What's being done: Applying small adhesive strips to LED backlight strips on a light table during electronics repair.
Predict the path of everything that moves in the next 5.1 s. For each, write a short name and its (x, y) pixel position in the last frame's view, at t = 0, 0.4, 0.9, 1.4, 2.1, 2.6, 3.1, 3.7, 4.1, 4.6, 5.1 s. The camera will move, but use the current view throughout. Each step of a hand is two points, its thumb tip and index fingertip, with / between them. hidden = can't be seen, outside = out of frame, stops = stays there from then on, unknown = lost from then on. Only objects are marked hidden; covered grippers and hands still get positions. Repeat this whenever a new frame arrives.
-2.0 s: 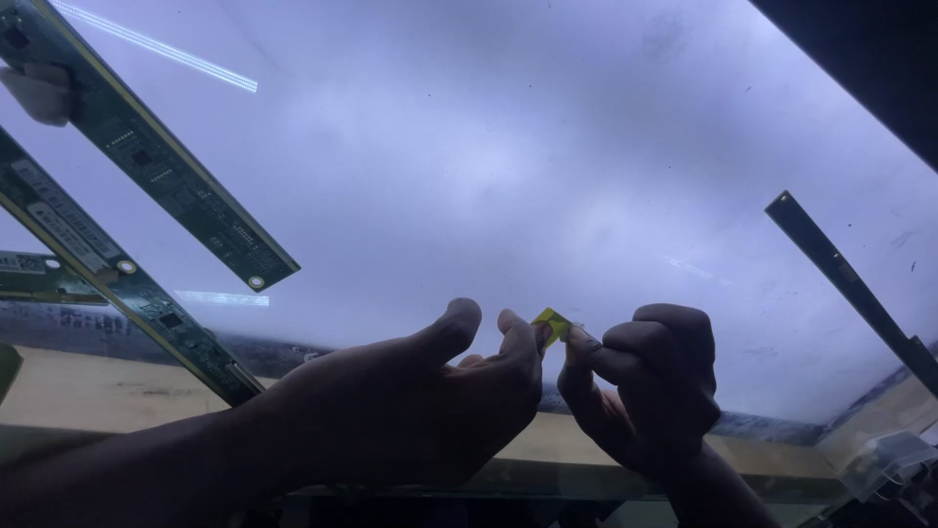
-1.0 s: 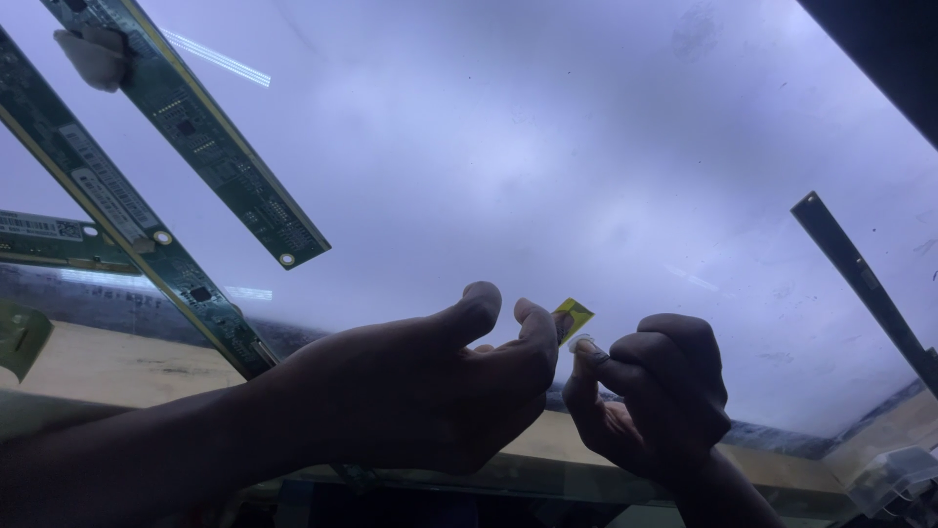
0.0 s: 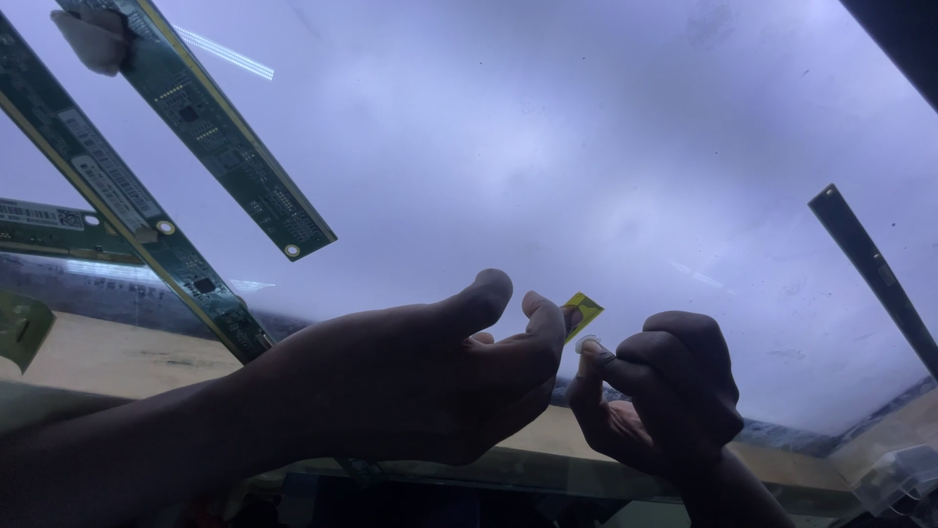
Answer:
small white cotton wad: (588, 345) (574, 354) (568, 356) (570, 351) (579, 353) (582, 347) (588, 350) (593, 345) (598, 333) (601, 324) (608, 329)
left hand: (500, 354)/(529, 333) (506, 363)/(508, 338) (510, 371)/(505, 344) (518, 370)/(521, 340) (522, 370)/(528, 337) (519, 380)/(540, 338) (518, 358)/(516, 348) (523, 363)/(519, 342) (520, 357)/(530, 338) (526, 357)/(537, 341) (535, 370)/(533, 346)
right hand: (598, 341)/(595, 362) (587, 350)/(585, 372) (568, 362)/(572, 368) (570, 356)/(573, 368) (586, 355)/(582, 366) (595, 346)/(591, 365) (598, 348)/(598, 367) (596, 346)/(599, 361) (605, 331)/(607, 355) (610, 323)/(615, 343) (619, 332)/(624, 351)

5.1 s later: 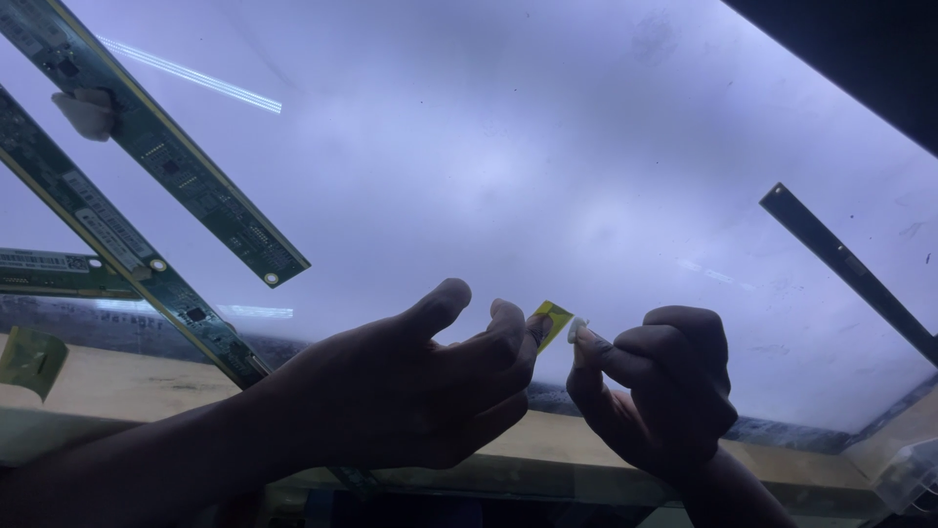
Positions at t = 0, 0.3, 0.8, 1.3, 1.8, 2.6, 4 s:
small yellow flexible film strip: (548, 324) (547, 324) (546, 324) (553, 365) (541, 371) (497, 437) (536, 330)
small white cotton wad: (576, 329) (573, 326) (559, 350) (608, 380) (637, 407) (620, 381) hidden
left hand: (501, 371)/(503, 349) (502, 377)/(506, 350) (513, 384)/(526, 343) (538, 407)/(515, 421) (542, 389)/(550, 339) (489, 399)/(548, 390) (464, 380)/(399, 385)
right hand: (587, 331)/(592, 349) (583, 328)/(590, 350) (565, 359)/(563, 359) (614, 365)/(624, 400) (642, 406)/(641, 412) (625, 371)/(641, 401) (529, 378)/(533, 394)

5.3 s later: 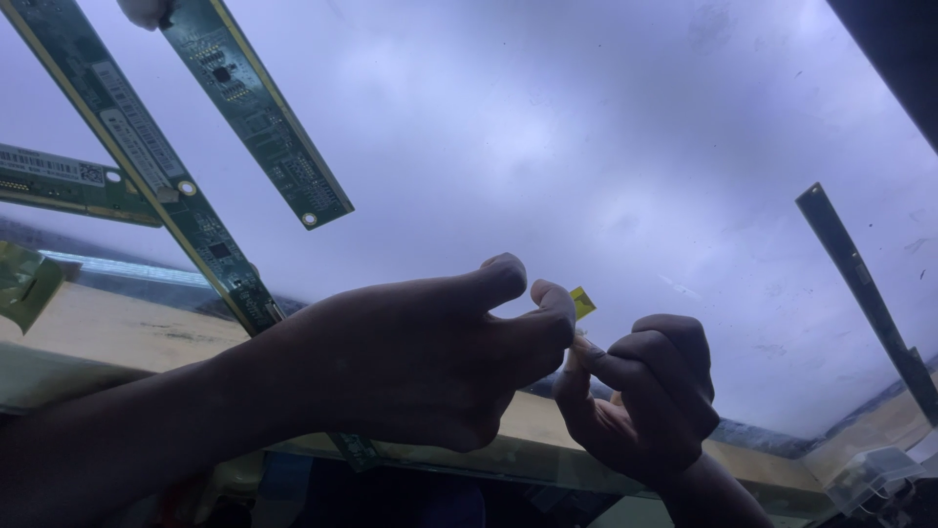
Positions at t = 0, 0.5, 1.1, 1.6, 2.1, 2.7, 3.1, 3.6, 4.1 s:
small yellow flexible film strip: (580, 304) (580, 305) (580, 307) (582, 309) (613, 335) (627, 390) (610, 331) (583, 303) (579, 284)
small white cotton wad: (577, 339) (586, 332) (598, 330) (605, 318) (627, 342) (645, 364) (638, 359) (618, 327) (582, 329)
left hand: (505, 357)/(446, 352) (514, 357)/(463, 337) (513, 349)/(461, 334) (521, 339)/(474, 333) (590, 374)/(551, 385) (633, 388)/(619, 423) (589, 340)/(592, 370) (516, 333)/(546, 312) (515, 336)/(498, 308)
right hand: (588, 337)/(581, 352) (597, 328)/(594, 355) (605, 325)/(605, 350) (617, 316)/(618, 351) (633, 338)/(638, 367) (650, 360)/(665, 385) (644, 355)/(657, 380) (626, 323)/(638, 348) (583, 320)/(588, 347)

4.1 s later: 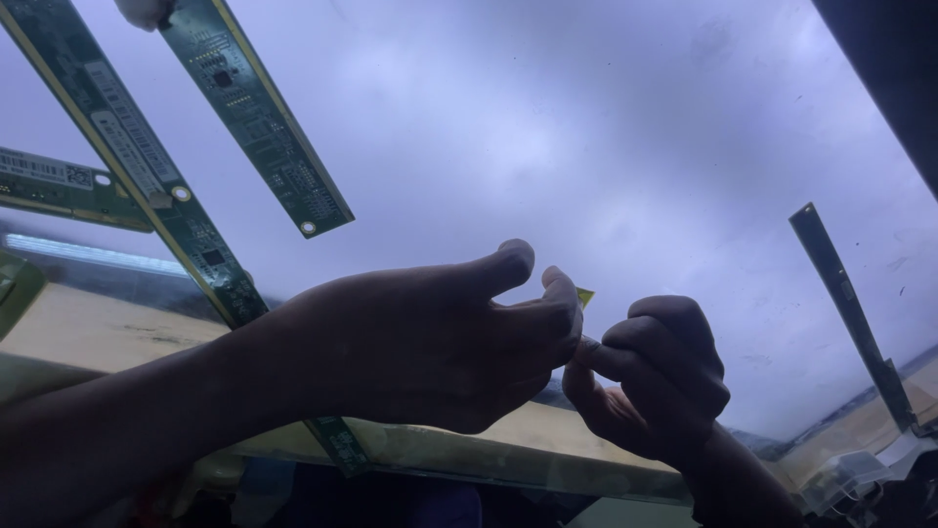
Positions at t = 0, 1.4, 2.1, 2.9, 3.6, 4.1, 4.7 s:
small white cotton wad: (583, 342) hidden (597, 329) (608, 321) (598, 307) stops
left hand: (520, 350)/(502, 321) (539, 346)/(550, 304) (553, 350)/(572, 308) (556, 356)/(563, 317) (553, 361)/(573, 313) (544, 366)/(574, 312) (550, 364)/(551, 320)
right hand: (585, 334)/(589, 360) (582, 339)/(585, 353) (610, 327)/(607, 349) (619, 319)/(623, 350) (603, 306)/(608, 329) stops

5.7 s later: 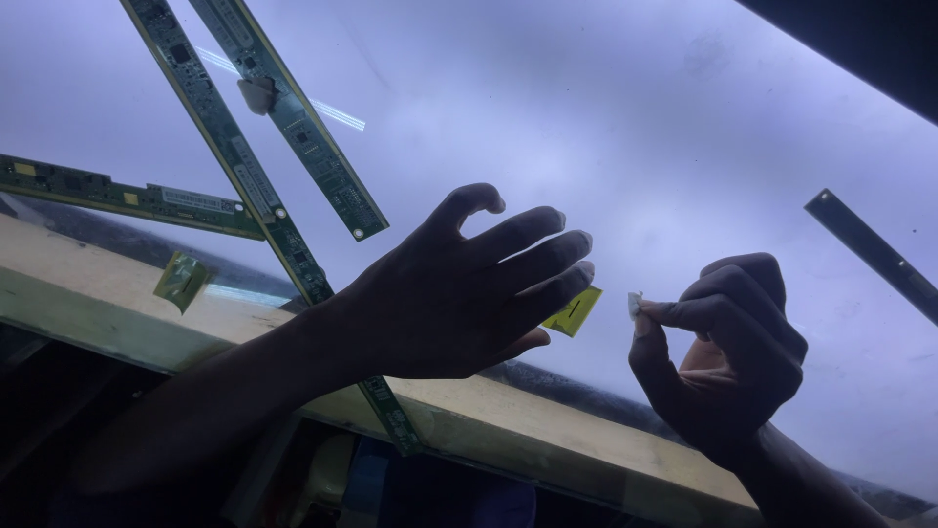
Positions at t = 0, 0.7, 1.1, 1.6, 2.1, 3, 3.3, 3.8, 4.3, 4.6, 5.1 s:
small yellow flexible film strip: (572, 308) (575, 310) (591, 299) (591, 291) stops
small white cotton wad: (635, 304) (634, 305) (628, 305) (589, 325) (589, 336) hidden hidden (578, 341) (590, 332) (590, 324) (594, 311)
left hand: (549, 335)/(577, 269) (552, 318)/(561, 286) (550, 338)/(578, 298) (549, 341)/(538, 301) (538, 326)/(519, 298) (539, 331)/(551, 284) (544, 333)/(554, 280) (543, 334)/(553, 281) (549, 346)/(571, 274) (546, 333)/(565, 283) (544, 335)/(556, 292)
right hand: (646, 298)/(655, 325) (643, 299)/(652, 325) (636, 301)/(643, 325) (601, 319)/(606, 347) (601, 331)/(609, 366) (587, 338)/(592, 354) (582, 338)/(589, 351) (588, 340)/(588, 346) (600, 330)/(599, 347) (601, 325)/(592, 334) (611, 314)/(602, 330)

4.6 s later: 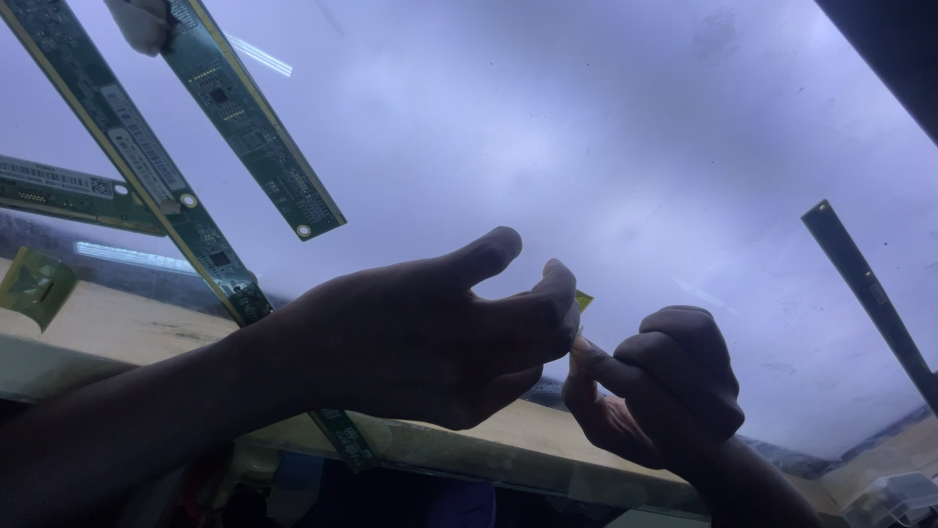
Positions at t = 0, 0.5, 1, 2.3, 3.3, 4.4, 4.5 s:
small yellow flexible film strip: (582, 302) (581, 302) (580, 306) (508, 271) (497, 259) (585, 297) (590, 296)
small white cotton wad: (577, 340) (582, 326) (591, 324) outside outside (567, 343) (562, 345)
left hand: (535, 358)/(556, 298) (532, 359)/(544, 307) (538, 374)/(555, 302) (458, 322)/(504, 292) (452, 247)/(494, 282) (533, 335)/(497, 325) (536, 339)/(481, 328)
right hand: (589, 341)/(579, 352) (601, 330)/(592, 348) (606, 323)/(602, 345) outside outside (580, 335)/(586, 362) (571, 334)/(579, 358)

